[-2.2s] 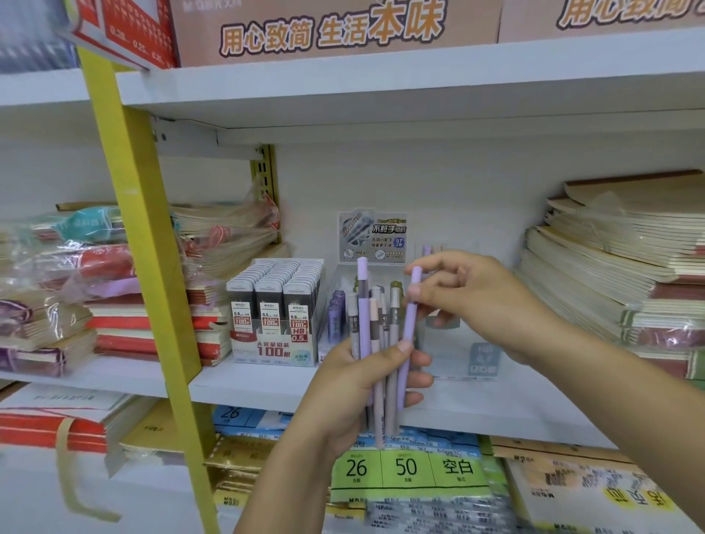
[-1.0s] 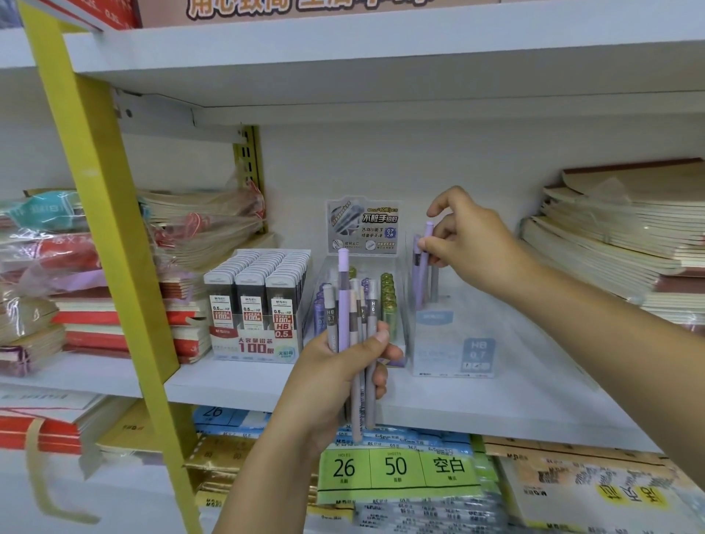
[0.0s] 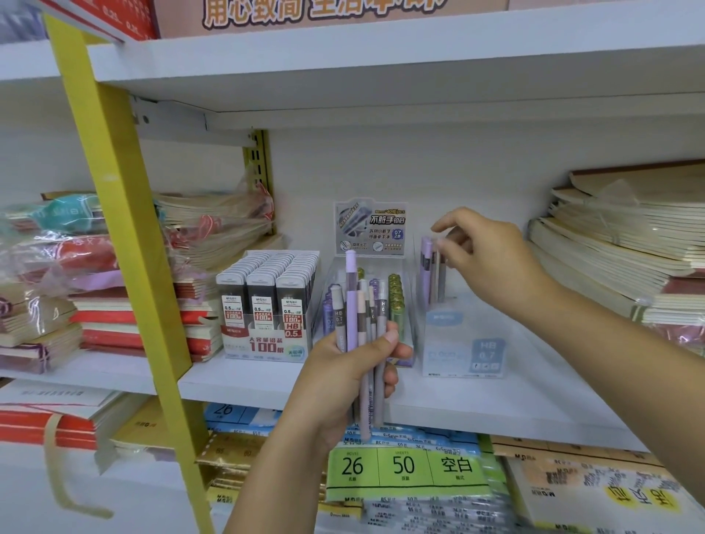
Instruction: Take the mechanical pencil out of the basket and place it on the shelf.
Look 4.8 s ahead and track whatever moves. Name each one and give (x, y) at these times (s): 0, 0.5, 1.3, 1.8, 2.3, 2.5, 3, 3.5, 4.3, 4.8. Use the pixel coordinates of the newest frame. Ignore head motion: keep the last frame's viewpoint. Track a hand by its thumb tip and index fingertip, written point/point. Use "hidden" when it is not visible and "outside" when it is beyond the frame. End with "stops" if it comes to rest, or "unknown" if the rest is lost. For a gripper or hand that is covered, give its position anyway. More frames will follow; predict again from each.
bunch of purple, pink and gray mechanical pencils: (360, 347) (372, 345) (381, 310) (382, 310) (389, 308) (402, 310) (388, 315) (389, 300) (391, 305) (400, 304)
gray mechanical pencil: hidden (423, 309) (453, 259) (460, 262) stops
pale pink mechanical pencil: hidden hidden hidden hidden hidden hidden (429, 301) (453, 255) (439, 271) (440, 268)
purple mechanical pencil: (352, 318) (364, 315) (382, 289) (385, 288) (383, 278) (398, 280) (380, 288) (392, 279) (394, 284) (399, 276)
left hand: (396, 335)/(400, 331) (407, 328)/(413, 333) (414, 303)/(411, 306) (416, 305)/(412, 299) (426, 290)/(430, 292) (442, 296)/(453, 290) (424, 305)/(433, 304) (415, 292)/(411, 296) (418, 299)/(416, 296) (442, 294)/(448, 296)
right hand: (439, 242)/(432, 234) (434, 256)/(433, 246) (452, 232)/(457, 221) (455, 234)/(465, 220) (451, 233)/(448, 233) (418, 254)/(411, 241) (434, 248)/(440, 234) (456, 236)/(462, 210) (439, 241)/(443, 231) (423, 269)/(418, 245)

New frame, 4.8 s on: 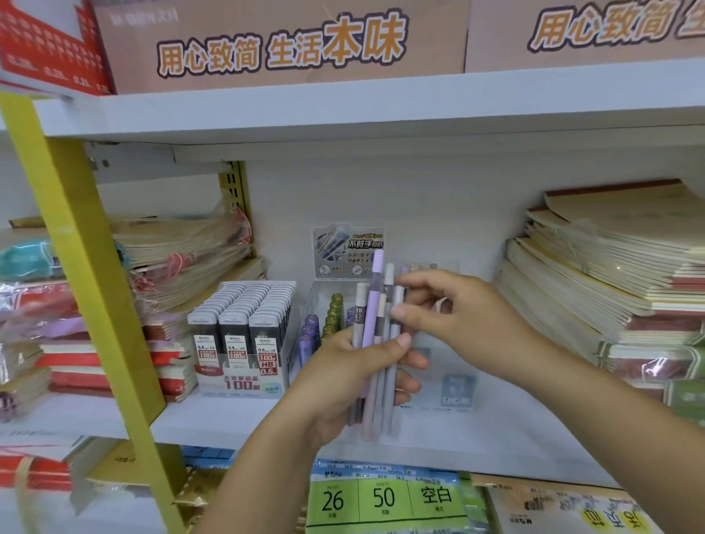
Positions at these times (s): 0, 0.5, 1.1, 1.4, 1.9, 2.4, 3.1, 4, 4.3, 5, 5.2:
bunch of purple, pink and gray mechanical pencils: (371, 347) (355, 336) (368, 338) (369, 339) (369, 340) (366, 344) (358, 346) (363, 353) (362, 350) (346, 359) (353, 356)
light gray mechanical pencil: (392, 358) (457, 266) (443, 283) (435, 288) (429, 291) (423, 301) hidden hidden hidden hidden hidden
light gray mechanical pencil: hidden hidden hidden hidden hidden hidden (445, 263) (426, 304) (424, 302) hidden hidden
purple mechanical pencil: (370, 318) (358, 314) (374, 320) (373, 322) (373, 322) (369, 326) (360, 322) (372, 331) (370, 330) (434, 283) (417, 301)
left hand: (411, 338)/(419, 336) (382, 321)/(387, 332) (398, 332)/(397, 322) (398, 332)/(398, 321) (399, 332)/(397, 321) (399, 326)/(396, 321) (380, 320)/(383, 334) (397, 337)/(391, 326) (394, 334)/(394, 329) (374, 332)/(375, 349) (383, 332)/(385, 341)
right hand: (393, 310)/(389, 285) (456, 236)/(460, 220) (438, 256)/(452, 236) (429, 262)/(441, 243) (424, 265)/(439, 247) (427, 268)/(429, 265) (461, 219)/(463, 214) (423, 282)/(436, 269) (427, 267)/(425, 260) (438, 254)/(439, 250) (413, 280)/(416, 276)

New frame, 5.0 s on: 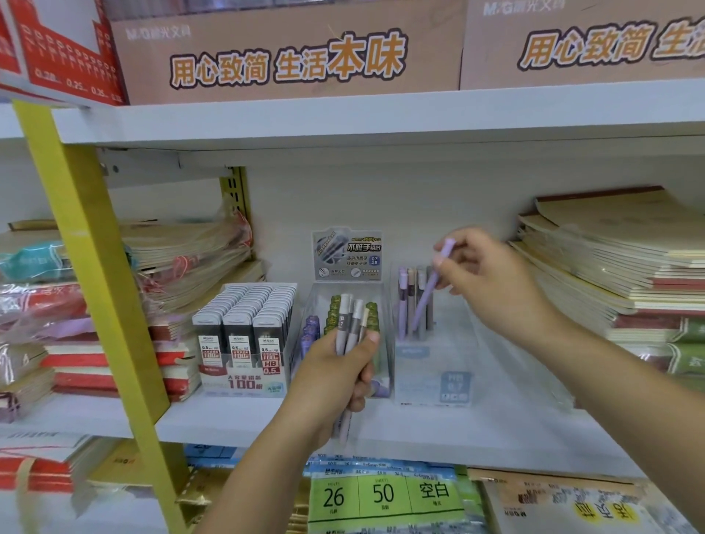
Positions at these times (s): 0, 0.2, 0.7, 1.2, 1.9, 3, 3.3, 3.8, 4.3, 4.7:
bunch of purple, pink and gray mechanical pencils: (347, 358) (354, 355) (358, 357) (360, 362) (354, 352) (359, 337) (357, 335) (372, 348) (368, 324) (368, 325)
purple mechanical pencil: (432, 284) (415, 302) (409, 306) (406, 306) stops
pale pink mechanical pencil: hidden hidden hidden (375, 357) (412, 302) stops
gray mechanical pencil: hidden hidden hidden hidden hidden hidden hidden (413, 316) (455, 275) (439, 296)
left hand: (374, 332)/(375, 348) (382, 332)/(384, 341) (392, 341)/(391, 330) (393, 340)/(403, 338) (387, 325)/(394, 333) (395, 336)/(389, 323) (393, 338)/(391, 326) (403, 327)/(414, 341) (401, 329)/(398, 317) (401, 333)/(391, 340)
right hand: (435, 257)/(437, 252) (412, 282)/(415, 278) (404, 285)/(412, 269) (387, 305)/(384, 300) (422, 273)/(426, 253) (415, 288)/(414, 269) (422, 286)/(415, 280) (433, 268)/(430, 272) (458, 252)/(465, 234) (435, 277)/(440, 262)

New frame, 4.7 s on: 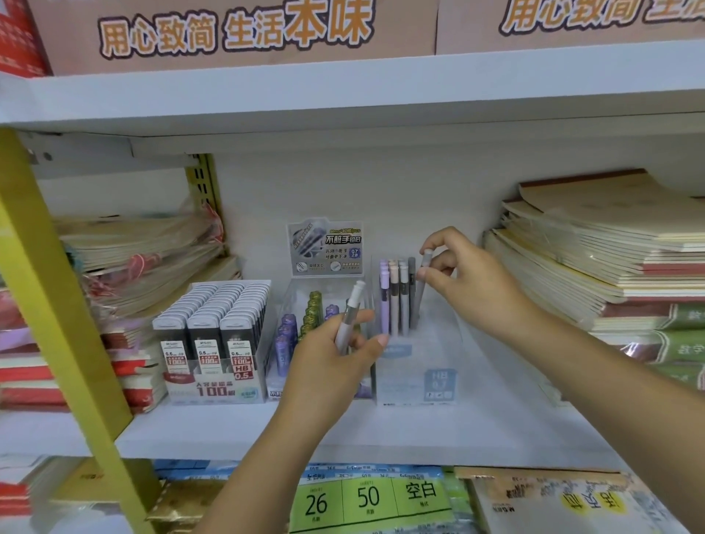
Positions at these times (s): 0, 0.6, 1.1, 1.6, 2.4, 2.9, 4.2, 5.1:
bunch of purple, pink and gray mechanical pencils: (346, 323) (348, 325) (338, 342) hidden hidden hidden hidden hidden
gray mechanical pencil: hidden hidden (335, 349) (418, 273) (418, 300) (415, 302) hidden hidden
light gray mechanical pencil: hidden hidden (345, 333) (342, 327) (358, 327) (356, 326) (413, 300) (417, 305)
left hand: (381, 330)/(370, 339) (383, 333)/(370, 345) (356, 326)/(381, 316) (361, 322)/(381, 328) (386, 338)/(372, 345) (388, 336)/(378, 336) (389, 364)/(391, 333) (388, 362)/(393, 334)
right hand: (417, 268)/(421, 253) (419, 267)/(423, 244) (425, 263)/(411, 254) (442, 228)/(443, 222) (413, 273)/(421, 255) (423, 273)/(422, 260) (410, 278)/(416, 268) (419, 286)/(421, 271)

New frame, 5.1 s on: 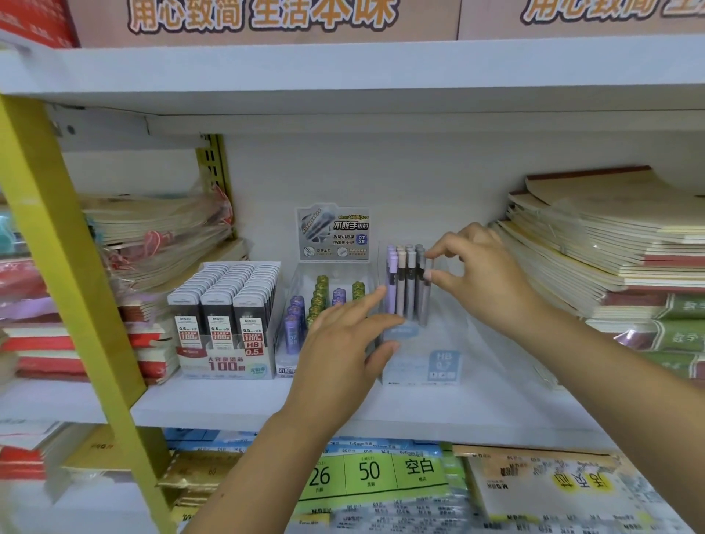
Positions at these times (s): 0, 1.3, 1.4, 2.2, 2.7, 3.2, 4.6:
bunch of blue and pink mechanical pencils: hidden outside outside outside (356, 494) (360, 281) (372, 305)
pale blue mechanical pencil: hidden hidden hidden hidden (415, 531) (454, 252) hidden
left hand: (394, 344)/(399, 317) outside outside outside (376, 473)/(386, 474) (393, 293)/(374, 297) (393, 290)/(401, 298)
right hand: (426, 272)/(428, 258) outside outside outside (408, 508)/(432, 448) (458, 224)/(466, 200) (391, 266)/(388, 257)

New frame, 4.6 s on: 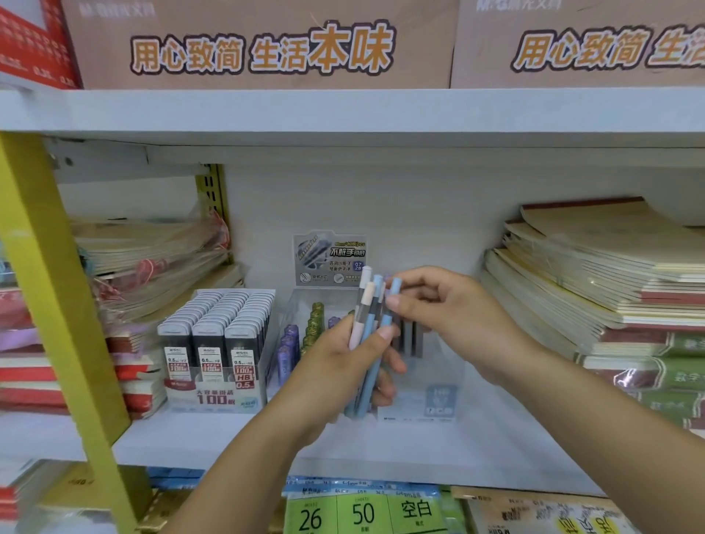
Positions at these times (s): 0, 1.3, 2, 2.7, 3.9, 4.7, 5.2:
bunch of blue and pink mechanical pencils: (367, 339) (353, 326) (349, 319) (354, 329) (352, 327) (357, 333) hidden
blue mechanical pencil: (380, 345) (427, 308) hidden hidden hidden hidden hidden
blue mechanical pencil: hidden (365, 327) (450, 277) (433, 307) hidden hidden hidden
pale pink mechanical pencil: hidden hidden hidden hidden (437, 287) (399, 321) (399, 321)
pale blue-gray mechanical pencil: hidden hidden hidden hidden (360, 322) (361, 328) (387, 312)
left hand: (389, 323)/(396, 331) (371, 325)/(364, 339) (359, 313)/(363, 341) (378, 341)/(377, 327) (371, 333)/(384, 327) (384, 345)/(379, 319) (379, 336)/(389, 339)
right hand: (386, 299)/(383, 289) (432, 276)/(425, 268) (466, 233)/(473, 217) (432, 280)/(431, 263) (450, 254)/(452, 251) (403, 297)/(398, 284) (407, 273)/(402, 266)

